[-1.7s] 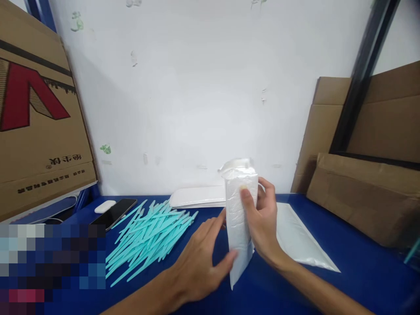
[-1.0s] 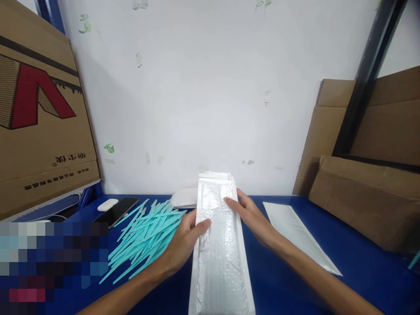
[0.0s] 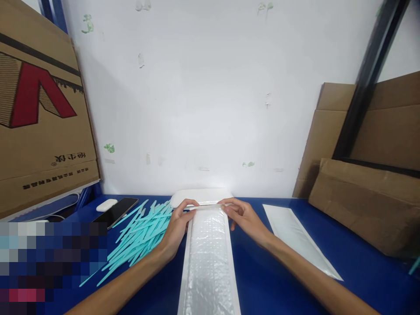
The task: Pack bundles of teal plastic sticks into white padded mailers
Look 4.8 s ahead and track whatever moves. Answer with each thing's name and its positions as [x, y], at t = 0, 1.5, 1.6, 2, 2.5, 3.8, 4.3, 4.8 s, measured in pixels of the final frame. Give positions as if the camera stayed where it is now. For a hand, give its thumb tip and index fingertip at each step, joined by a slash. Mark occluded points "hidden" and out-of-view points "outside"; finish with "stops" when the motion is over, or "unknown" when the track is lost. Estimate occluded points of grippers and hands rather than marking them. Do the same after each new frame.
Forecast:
white padded bubble mailer: [210, 261] [308, 238] [295, 241] [294, 241] [294, 232] stops
left hand: [199, 211]/[198, 208] [206, 223]/[209, 228] [206, 226]/[210, 232] [207, 229]/[211, 236] [207, 235]/[212, 241] [171, 214]/[167, 213] [167, 224]/[164, 219] [174, 222]/[159, 213]
right hand: [224, 208]/[217, 206] [284, 177]/[290, 193] [269, 194]/[273, 198] [270, 204]/[269, 206] [262, 215]/[270, 205] [233, 212]/[229, 206] [232, 218]/[227, 214] [231, 221]/[225, 217]

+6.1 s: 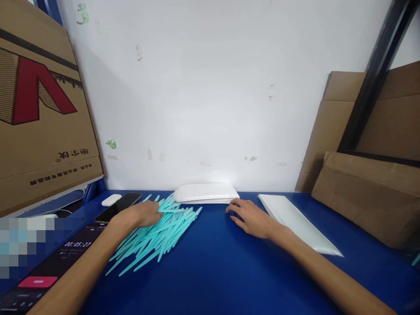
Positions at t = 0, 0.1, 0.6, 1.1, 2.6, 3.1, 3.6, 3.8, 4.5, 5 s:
bundle of teal plastic sticks: [161, 209] [161, 209] [161, 207] [176, 193] [204, 228] [210, 226] [210, 231] [210, 225] [211, 229] [211, 229]
left hand: [162, 217]/[157, 215] [160, 216]/[156, 215] [161, 215]/[154, 219] [175, 201]/[176, 193] [229, 226]/[221, 235] [227, 225]/[220, 236] [232, 230]/[221, 244] [228, 227]/[214, 240] [226, 223]/[223, 236] [223, 221]/[220, 219]
right hand: [233, 216]/[226, 214] [233, 216]/[226, 214] [233, 216]/[226, 215] [230, 206]/[224, 196] [213, 244]/[209, 206] [221, 229]/[211, 203] [221, 234]/[206, 214] [223, 216]/[223, 189] [215, 212]/[215, 224] [219, 209]/[211, 217]

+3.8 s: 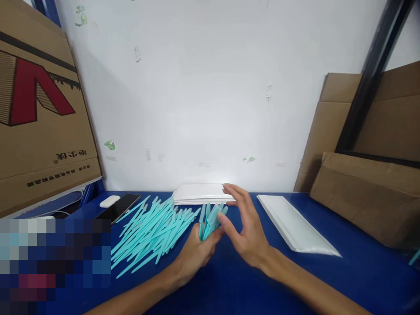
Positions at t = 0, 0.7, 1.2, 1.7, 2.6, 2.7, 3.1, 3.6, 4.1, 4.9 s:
bundle of teal plastic sticks: [208, 226] [209, 230] [209, 230] [208, 223] [215, 225] [215, 225] [216, 225] [215, 225] [215, 226] [203, 218]
left hand: [226, 228]/[212, 241] [224, 224]/[222, 237] [221, 222]/[218, 220] [215, 212]/[218, 215] [220, 220]/[216, 240] [219, 220]/[217, 240] [220, 218]/[217, 239] [215, 215]/[217, 237] [220, 230]/[213, 231] [213, 222]/[212, 214]
right hand: [221, 217]/[220, 190] [213, 213]/[213, 225] [217, 210]/[209, 218] [231, 198]/[224, 202] [219, 208]/[222, 221] [219, 207]/[222, 221] [218, 208]/[221, 220] [220, 207]/[219, 221] [214, 213]/[213, 221] [207, 198]/[204, 195]

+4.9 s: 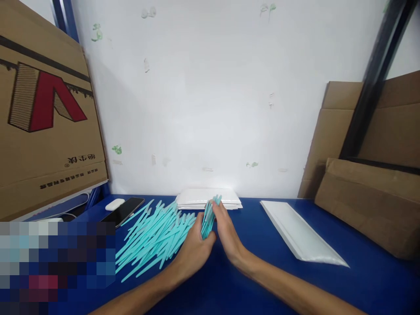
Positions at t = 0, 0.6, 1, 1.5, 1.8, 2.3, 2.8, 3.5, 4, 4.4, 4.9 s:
white padded bubble mailer: [208, 194] [208, 194] [208, 194] [208, 194] [208, 194] [208, 194] [216, 183] [246, 219] [243, 219] [240, 219] [240, 224]
bundle of teal plastic sticks: [207, 222] [197, 229] [199, 233] [201, 230] [205, 226] [201, 223] [196, 216] [186, 211] [187, 207] [185, 206] [192, 209]
left hand: [217, 227]/[216, 219] [216, 225]/[211, 227] [218, 230]/[214, 227] [221, 230]/[213, 236] [222, 227]/[211, 239] [219, 224]/[206, 235] [210, 216]/[200, 226] [178, 213]/[179, 217] [195, 208]/[188, 216] [200, 205]/[191, 214] [208, 212]/[201, 210]
right hand: [211, 203]/[208, 199] [187, 205]/[174, 215] [188, 209]/[176, 218] [192, 204]/[183, 203] [205, 191]/[193, 203] [220, 203]/[214, 198] [236, 184]/[228, 178] [258, 201]/[256, 210] [256, 201]/[256, 211] [252, 202]/[251, 212] [223, 238]/[216, 204]

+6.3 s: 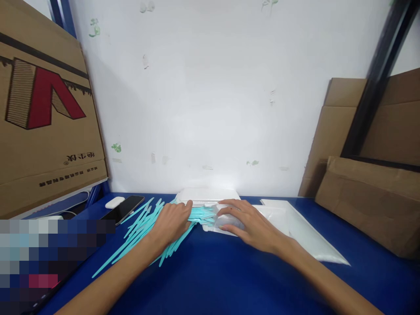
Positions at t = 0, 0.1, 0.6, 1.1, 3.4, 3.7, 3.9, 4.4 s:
white padded bubble mailer: [245, 220] [245, 222] [245, 228] [246, 252] [228, 243] [225, 250] [220, 254] [217, 258]
bundle of teal plastic sticks: [196, 214] [197, 215] [203, 223] hidden hidden hidden hidden hidden
left hand: [184, 218]/[187, 212] [186, 219]/[189, 213] [188, 220]/[204, 198] [197, 226]/[208, 218] [222, 219]/[223, 219] [213, 215]/[210, 227] [212, 211]/[213, 204] [208, 208]/[205, 207]
right hand: [224, 226]/[217, 218] [223, 227]/[216, 220] [216, 234]/[215, 208] [208, 239]/[211, 224] [228, 205]/[222, 213] [233, 199]/[233, 211] [229, 204]/[232, 219] [230, 203]/[224, 203]

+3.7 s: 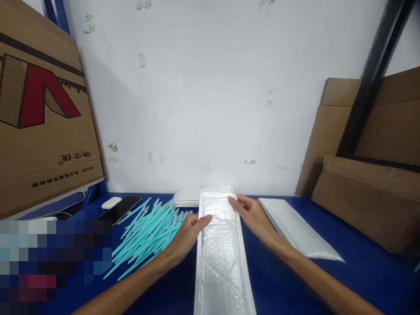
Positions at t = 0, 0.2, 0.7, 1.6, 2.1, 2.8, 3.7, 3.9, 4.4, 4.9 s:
white padded bubble mailer: [221, 249] [217, 254] [213, 258] [209, 263] [221, 259] [309, 228] [298, 225] stops
left hand: [210, 214]/[208, 226] [209, 210]/[211, 203] [205, 208]/[202, 206] [207, 210]/[207, 211] [203, 209]/[210, 210] [207, 213]/[217, 224] [209, 218]/[220, 235] [215, 232]/[218, 244] [169, 199]/[167, 206] [187, 236]/[180, 230]
right hand: [230, 198]/[231, 210] [226, 204]/[230, 218] [228, 202]/[221, 202] [235, 212]/[220, 212] [239, 210]/[236, 209] [275, 182]/[279, 191] [266, 195]/[267, 191] [248, 188]/[247, 184] [218, 204]/[215, 191] [218, 216]/[213, 204]

